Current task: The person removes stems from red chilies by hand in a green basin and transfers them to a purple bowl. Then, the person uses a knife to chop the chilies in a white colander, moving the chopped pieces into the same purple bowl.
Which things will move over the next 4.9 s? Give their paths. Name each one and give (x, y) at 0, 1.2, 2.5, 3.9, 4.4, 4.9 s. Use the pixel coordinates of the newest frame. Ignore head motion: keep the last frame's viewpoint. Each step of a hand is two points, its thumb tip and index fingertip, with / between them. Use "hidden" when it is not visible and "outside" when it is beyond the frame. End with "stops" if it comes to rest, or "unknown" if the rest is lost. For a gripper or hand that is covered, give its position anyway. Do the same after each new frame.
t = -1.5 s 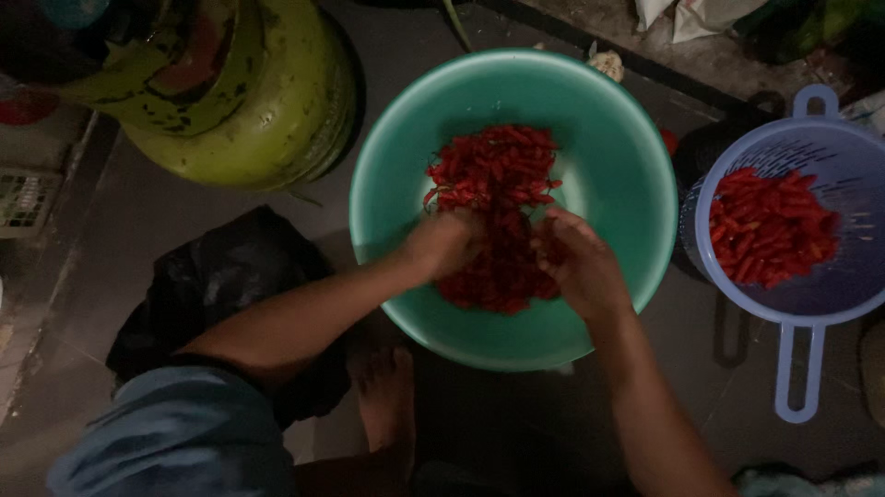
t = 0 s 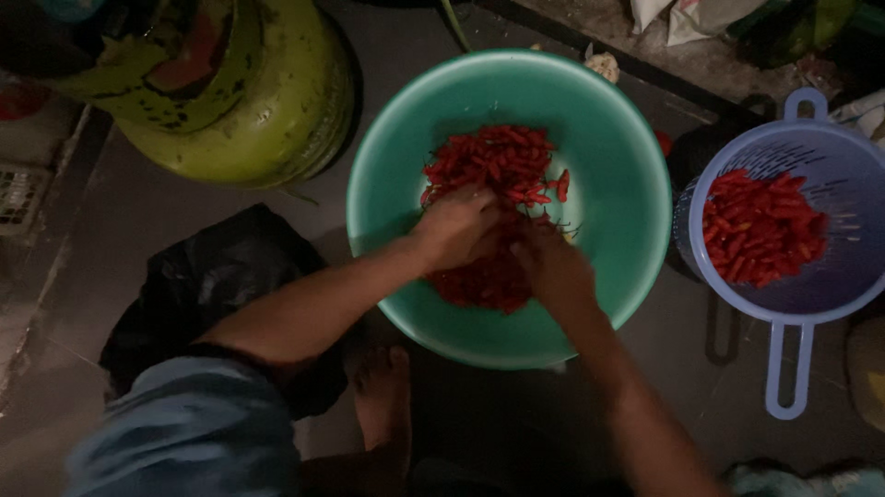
handful of red chilies: (531, 265) (531, 273) (531, 270) (551, 261) (552, 259) (530, 275)
left hand: (490, 243)/(492, 224) (511, 233)/(510, 232) (503, 240)/(510, 220) (482, 269)/(497, 244) (497, 279)/(500, 253) (507, 245)/(514, 237)
right hand: (518, 247)/(529, 231) (526, 239)/(518, 245) (528, 236)/(520, 239) (558, 227)/(547, 221) (562, 226)/(546, 219) (520, 252)/(518, 245)

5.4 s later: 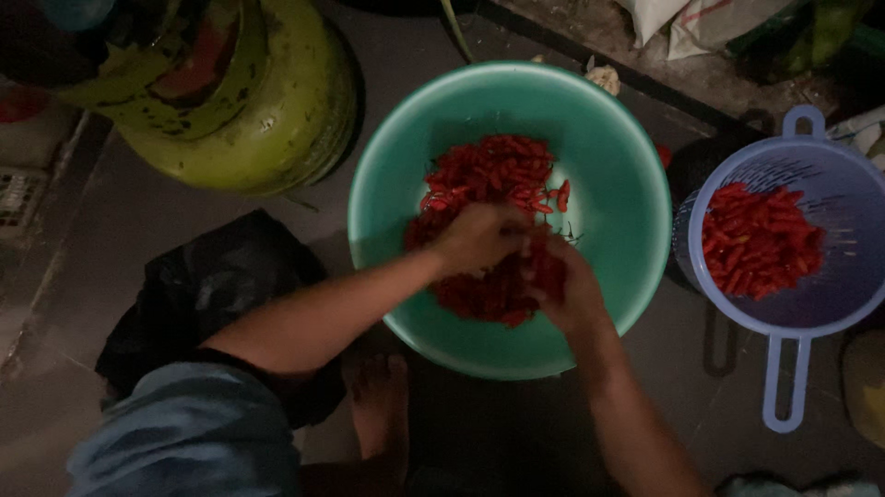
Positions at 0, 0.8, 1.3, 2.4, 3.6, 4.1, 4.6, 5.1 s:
handful of red chilies: (545, 273) (544, 276) (523, 273) (544, 283) (521, 285) (535, 283) (539, 267) (538, 285)
left hand: (515, 244)/(524, 234) (468, 268)/(472, 249) (504, 254)/(501, 273) (457, 221)/(465, 198) (490, 243)/(491, 240) (509, 223)/(509, 206) (528, 240)/(523, 231) (477, 190)/(491, 175)
right hand: (552, 240)/(536, 235) (549, 236)/(535, 238) (502, 265)/(509, 255) (542, 250)/(535, 238) (517, 255)/(510, 251) (537, 239)/(529, 242) (520, 255)/(522, 248) (553, 262)/(525, 269)

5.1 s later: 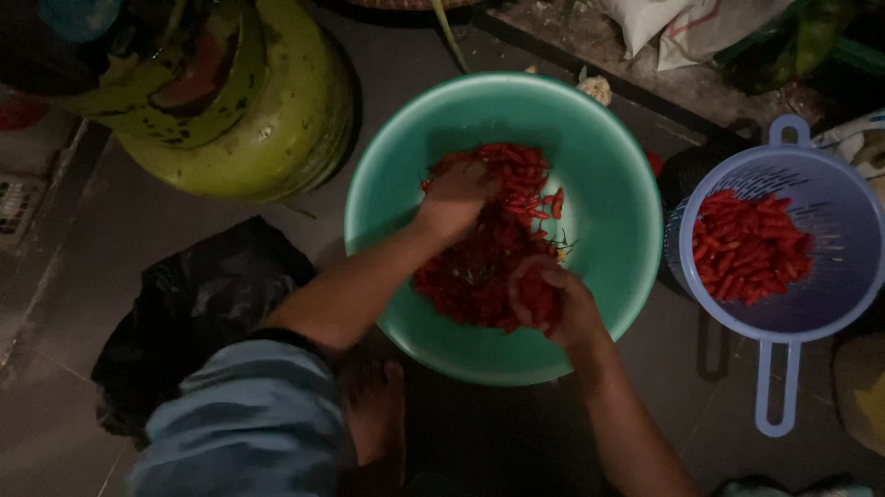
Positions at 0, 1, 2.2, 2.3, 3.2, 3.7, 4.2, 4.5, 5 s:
handful of red chilies: (536, 294) (534, 292) (521, 294) (520, 296) (516, 298) (522, 297) (739, 255) hidden hidden
left hand: (476, 199)/(490, 184) (527, 248)/(535, 245) (504, 254)/(505, 246) (495, 260)/(497, 262) (500, 258)/(501, 261) (486, 232)/(486, 240) (439, 201)/(439, 188) (475, 220)/(479, 210) (530, 236)/(531, 247)
right hand: (552, 271)/(524, 278) (542, 244)/(526, 246) (524, 258)/(514, 259) (514, 263)/(510, 272) (514, 261)/(504, 261) (521, 264)/(507, 265) (774, 244)/(760, 234) outside/(828, 250) (540, 242)/(537, 225)

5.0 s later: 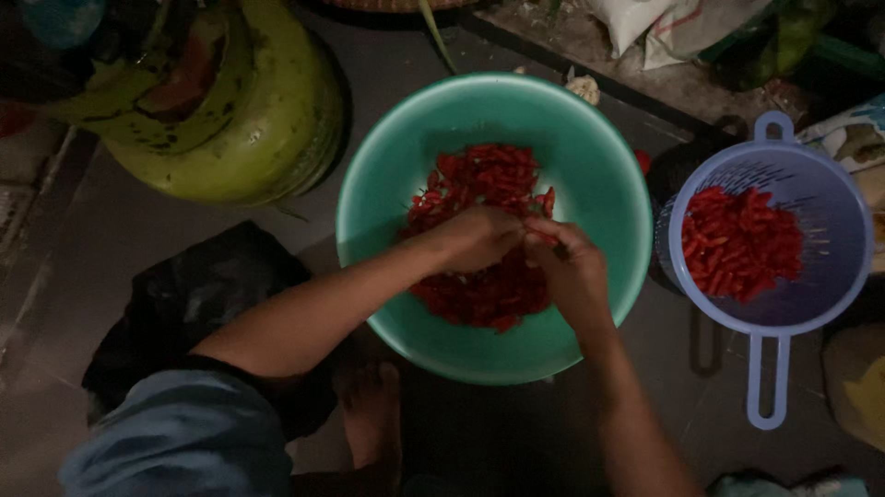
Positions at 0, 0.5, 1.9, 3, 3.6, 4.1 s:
handful of red chilies: (542, 235) (539, 241) (559, 271) (541, 257) (550, 253) (567, 256)
left hand: (520, 236)/(522, 247) (537, 207)/(544, 211) (502, 241)/(508, 214) (521, 242)/(518, 238) (527, 249)/(532, 237) (454, 225)/(459, 219)
right hand: (530, 241)/(527, 225) (540, 225)/(538, 221) (562, 236)/(546, 230) (537, 239)/(527, 237) (554, 229)/(551, 232) (585, 238)/(572, 237)

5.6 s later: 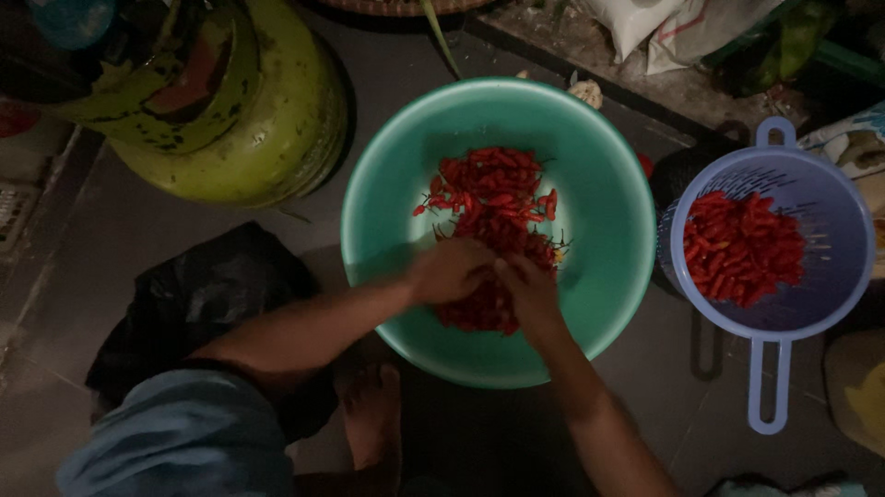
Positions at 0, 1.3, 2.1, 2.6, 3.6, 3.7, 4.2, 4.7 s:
handful of red chilies: (510, 287) (523, 280) (505, 287) (507, 291) (511, 296) (506, 299) (487, 318) (512, 295)
left hand: (485, 275)/(490, 266) (510, 254)/(518, 234) (467, 272)/(474, 258) (484, 274)/(478, 267) (473, 248)/(469, 242) (482, 250)/(478, 249) (462, 209)/(457, 224) (496, 229)/(492, 220)
right hand: (499, 263)/(497, 269) (533, 248)/(521, 249) (498, 265)/(494, 263) (497, 266)/(494, 266) (517, 258)/(502, 262) (507, 260)/(494, 263) (473, 292)/(463, 296) (523, 258)/(510, 257)

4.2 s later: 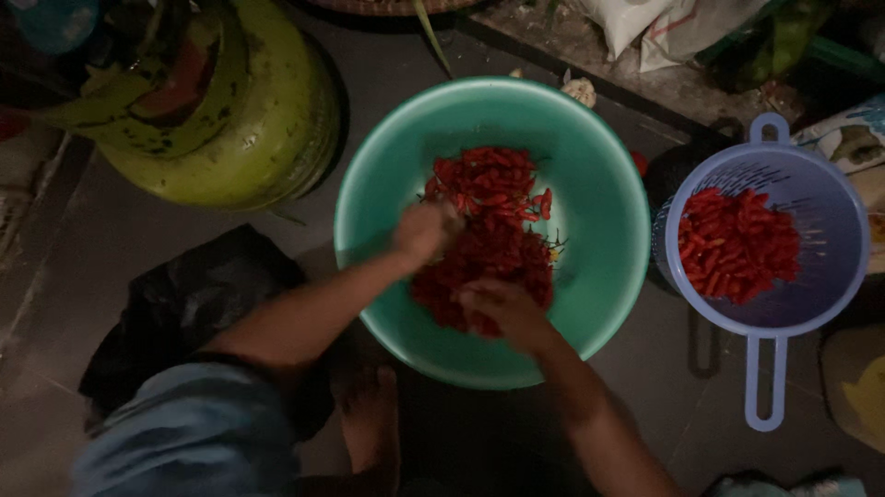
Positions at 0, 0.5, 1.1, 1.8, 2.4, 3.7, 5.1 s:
handful of red chilies: (484, 318) (508, 295) (510, 285) (540, 296) (558, 286) (549, 279) (548, 274)
left hand: (458, 209)/(453, 224) (492, 228)/(488, 219) (499, 261)/(480, 268) (547, 212)/(555, 206) (560, 250)/(557, 238) (546, 255)/(520, 253) (520, 231)/(511, 239)
right hand: (469, 292)/(459, 296) (519, 257)/(506, 256) (493, 275)/(497, 269) (553, 262)/(534, 265) (579, 254)/(567, 250) (549, 250)/(543, 256) (550, 245)/(542, 245)

